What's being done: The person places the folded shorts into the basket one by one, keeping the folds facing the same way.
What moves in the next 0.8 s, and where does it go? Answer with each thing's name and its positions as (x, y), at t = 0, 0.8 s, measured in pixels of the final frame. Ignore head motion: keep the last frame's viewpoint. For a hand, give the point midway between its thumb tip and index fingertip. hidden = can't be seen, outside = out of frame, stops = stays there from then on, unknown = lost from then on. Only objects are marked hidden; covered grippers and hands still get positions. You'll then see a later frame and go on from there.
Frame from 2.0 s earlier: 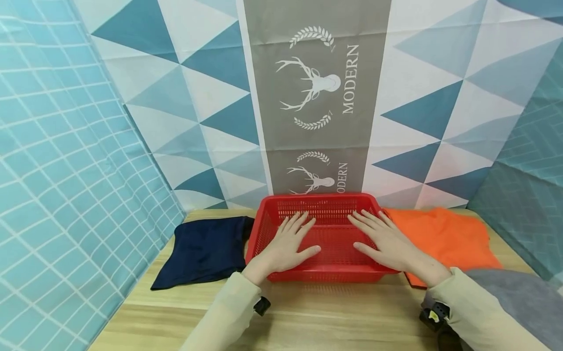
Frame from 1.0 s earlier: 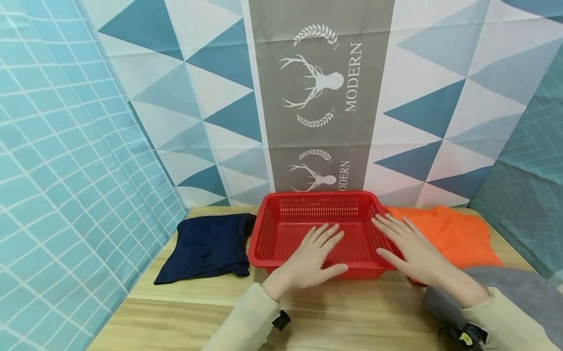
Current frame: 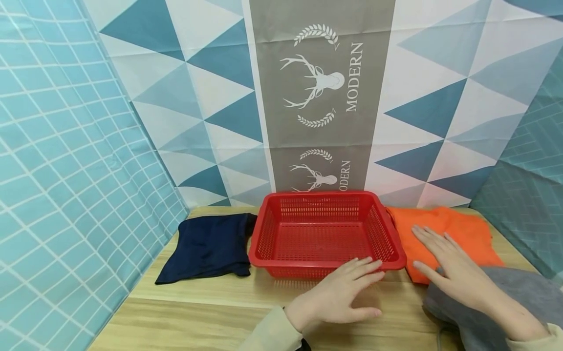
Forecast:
left hand: (381, 295) (400, 318)
right hand: (410, 250) (436, 257)

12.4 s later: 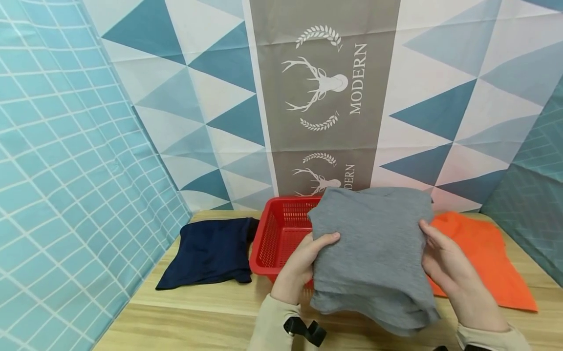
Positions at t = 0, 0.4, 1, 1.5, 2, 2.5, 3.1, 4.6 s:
gray folded shorts: (373, 255) (362, 249) (354, 249) (350, 250) (348, 243) (346, 233) (342, 222) (337, 232)
left hand: (335, 230) (322, 225) (315, 223) (314, 223) (311, 220) (310, 214) (304, 207) (301, 226)

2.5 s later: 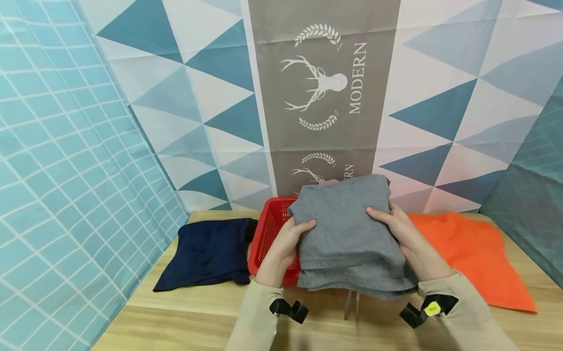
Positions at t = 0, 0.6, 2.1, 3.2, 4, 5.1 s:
gray folded shorts: (346, 234) (342, 223) (337, 233) (334, 237) (335, 241) (337, 241)
left hand: (309, 215) (303, 208) (300, 227) (294, 228) (307, 230) (316, 257)
right hand: (371, 201) (369, 194) (360, 224) (362, 231) (360, 243) (360, 247)

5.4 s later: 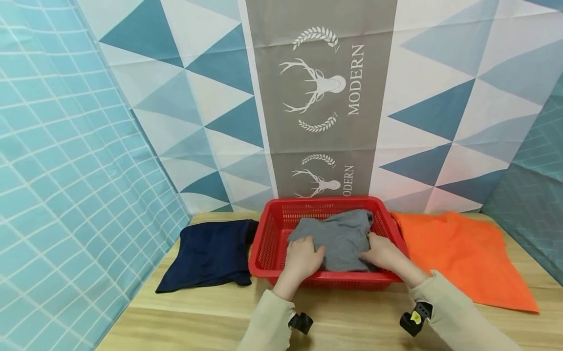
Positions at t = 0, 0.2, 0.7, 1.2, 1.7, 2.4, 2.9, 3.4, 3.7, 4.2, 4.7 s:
left hand: (314, 247) (318, 242) (326, 238) (339, 241) (348, 246) (372, 258) (395, 278) (415, 304) (425, 316) (425, 309) (429, 299)
right hand: (361, 247) (362, 243) (371, 232) (380, 231) (396, 232) (420, 233) (429, 238) (434, 242) (437, 244) (438, 249) (445, 253)

